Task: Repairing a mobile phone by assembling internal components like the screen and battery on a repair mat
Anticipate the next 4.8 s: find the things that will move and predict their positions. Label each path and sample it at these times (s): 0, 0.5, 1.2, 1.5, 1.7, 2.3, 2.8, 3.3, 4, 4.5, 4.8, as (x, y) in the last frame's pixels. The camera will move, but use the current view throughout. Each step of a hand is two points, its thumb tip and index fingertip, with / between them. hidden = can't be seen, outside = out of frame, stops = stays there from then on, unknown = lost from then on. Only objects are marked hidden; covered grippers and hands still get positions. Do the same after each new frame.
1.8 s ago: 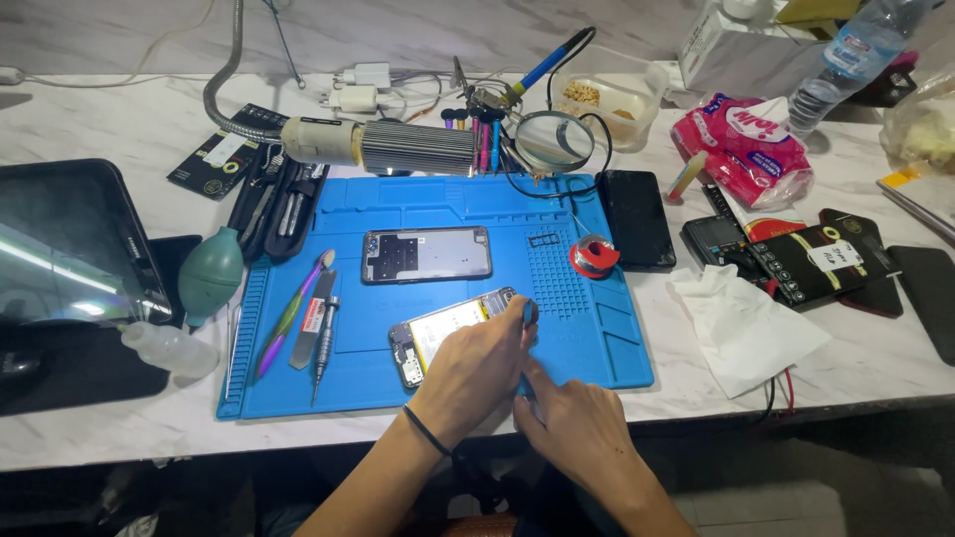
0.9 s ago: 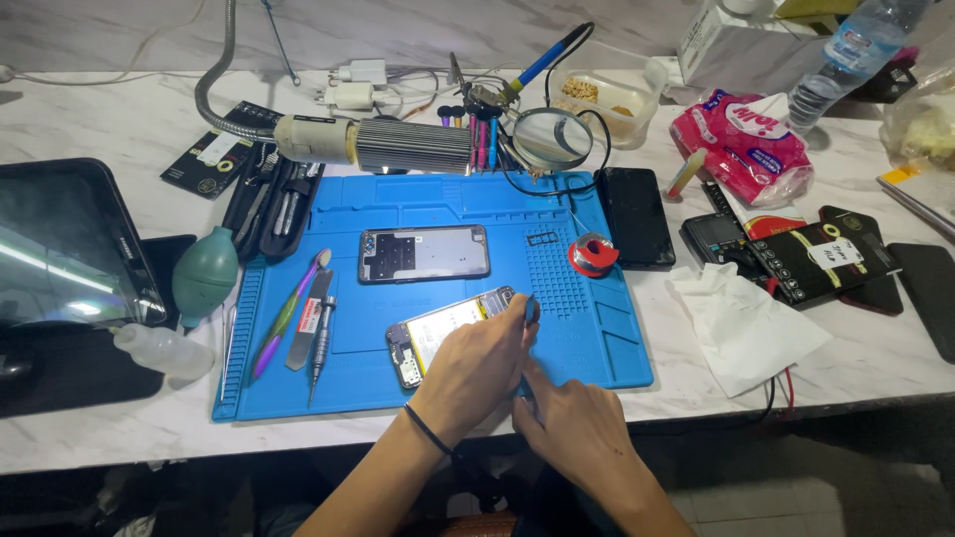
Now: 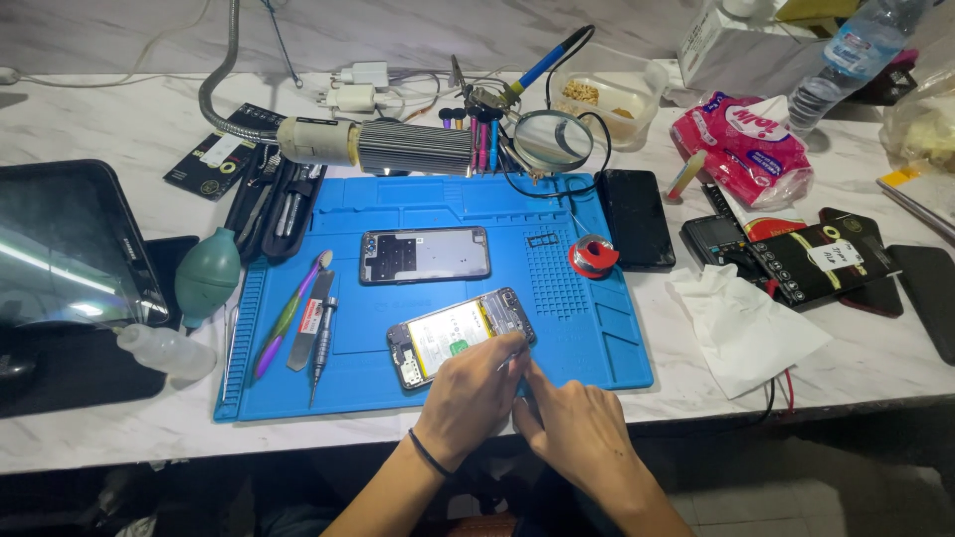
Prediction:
metal tweezers: (515, 359) (522, 334) (532, 325) (528, 351) (525, 369) (516, 385) (470, 358) (472, 438) (530, 386) (684, 280) (521, 400)
left hand: (521, 359)/(520, 357) (529, 341)/(524, 329) (536, 335)/(528, 326) (534, 338)/(535, 332) (516, 361)/(528, 358) (521, 365)/(525, 371) (494, 356)/(495, 332) (493, 411)/(488, 405) (490, 429)/(504, 403) (347, 384)/(358, 356) (546, 436)/(528, 359)
right hand: (521, 406)/(519, 344) (517, 400)/(521, 352) (517, 401)/(524, 362) (517, 402)/(530, 380) (521, 403)/(527, 374) (521, 403)/(529, 377) (518, 402)/(515, 342) (509, 407)/(517, 345) (544, 377)/(537, 345) (636, 308)/(619, 310) (546, 404)/(538, 397)

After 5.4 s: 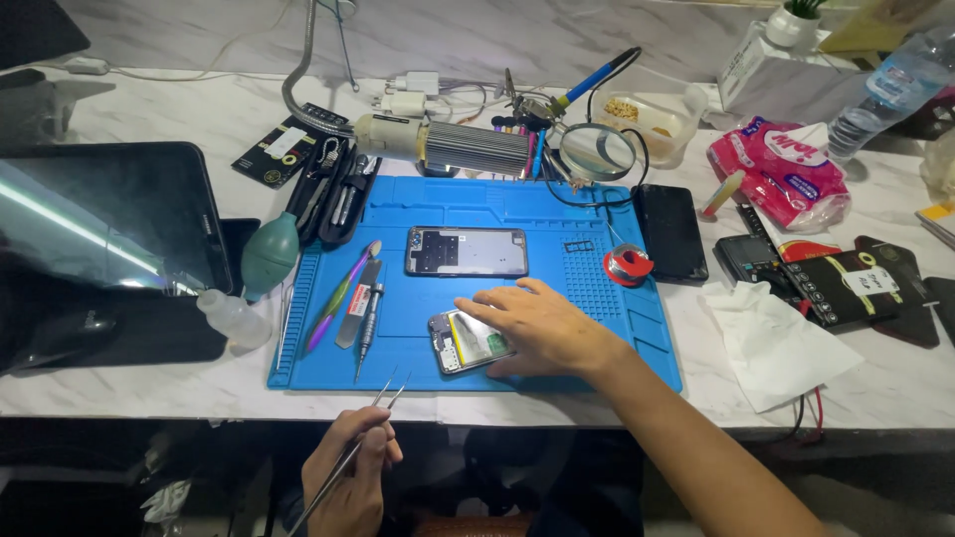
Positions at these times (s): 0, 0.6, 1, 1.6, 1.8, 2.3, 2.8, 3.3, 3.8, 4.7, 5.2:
opened phone with exposed battery: (497, 333) (519, 336) (524, 331) (585, 334) (583, 337) (580, 338) (544, 329) (542, 341) stops
metal tweezers: (345, 461) (330, 478) (338, 474) (341, 472) (344, 472) (349, 471) (336, 476) (353, 458) (318, 410) (319, 286) (328, 294)
silver precision screwdriver: (369, 328) (369, 328) (369, 328) (369, 328) (369, 328) (369, 328) (369, 328) (369, 328) (369, 328) (369, 328) (371, 283)
left hand: (377, 425)/(393, 414) (358, 445)/(373, 432) (369, 445)/(385, 430) (363, 449)/(378, 434) (366, 451)/(381, 436) (368, 452)/(383, 437) (356, 456)/(371, 437) (380, 433)/(379, 398) (362, 390)/(384, 384) (308, 310)/(313, 293) (379, 327)/(372, 295)
right hand: (494, 374)/(460, 303) (494, 355)/(488, 288) (498, 346)/(507, 292) (549, 310)/(600, 272) (545, 309)/(593, 281) (600, 336)/(540, 326) (552, 362)/(549, 314) (554, 377)/(538, 314) (535, 371)/(523, 335) (529, 374)/(525, 343) (531, 371)/(530, 313)

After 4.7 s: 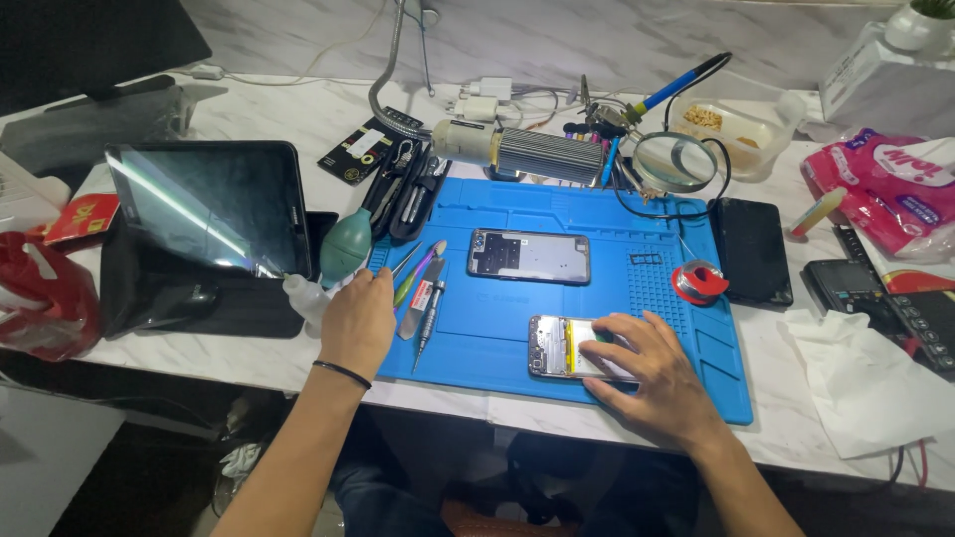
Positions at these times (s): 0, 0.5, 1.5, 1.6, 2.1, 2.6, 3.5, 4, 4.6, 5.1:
silver precision screwdriver: (427, 322) (435, 278) (560, 303) (561, 303) hidden hidden hidden (565, 306) hidden hidden
left hand: (376, 299)/(382, 283) (440, 321)/(435, 290) (549, 323)/(577, 270) (549, 325)/(578, 273) (568, 318)/(597, 284) (572, 315)/(569, 291) (565, 319)/(580, 299) (556, 322)/(571, 314) (565, 323)/(569, 294) (590, 304)/(554, 287)
right hand: (584, 382)/(583, 350) (586, 380)/(590, 321) (574, 379)/(565, 349) (575, 379)/(564, 349) (573, 378)/(562, 350) (572, 379)/(563, 350) (608, 345)/(597, 342) stops

